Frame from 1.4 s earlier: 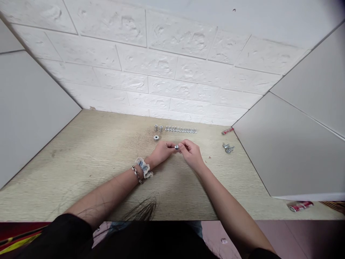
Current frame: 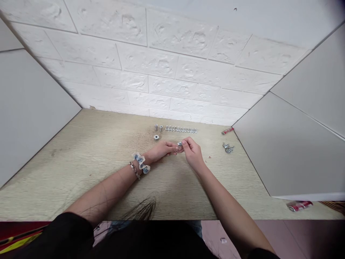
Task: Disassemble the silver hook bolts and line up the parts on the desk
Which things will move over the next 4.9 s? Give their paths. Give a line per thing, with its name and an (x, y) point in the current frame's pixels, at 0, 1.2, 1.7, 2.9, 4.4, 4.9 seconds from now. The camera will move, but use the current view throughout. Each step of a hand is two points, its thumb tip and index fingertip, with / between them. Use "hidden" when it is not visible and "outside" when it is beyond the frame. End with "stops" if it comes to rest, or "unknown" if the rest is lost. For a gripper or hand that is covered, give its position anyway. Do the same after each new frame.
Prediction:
silver hook bolt body: (180, 145) (177, 147) (177, 147) (178, 146) (176, 144) (174, 140)
left hand: (182, 149)/(179, 153) (181, 150)/(178, 153) (180, 149)/(177, 151) (178, 145)/(177, 149) (178, 143)/(179, 146) (173, 139)/(177, 140)
right hand: (182, 141)/(181, 146) (180, 144)/(179, 148) (179, 144)/(179, 148) (180, 143)/(180, 147) (176, 146)/(178, 149) (187, 147)/(188, 139)

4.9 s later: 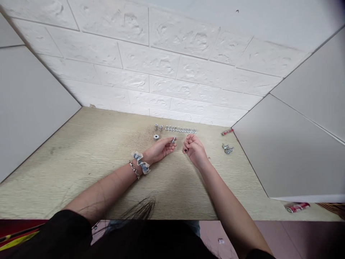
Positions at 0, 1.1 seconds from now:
right hand: (187, 147)/(187, 139) (192, 158)/(193, 144)

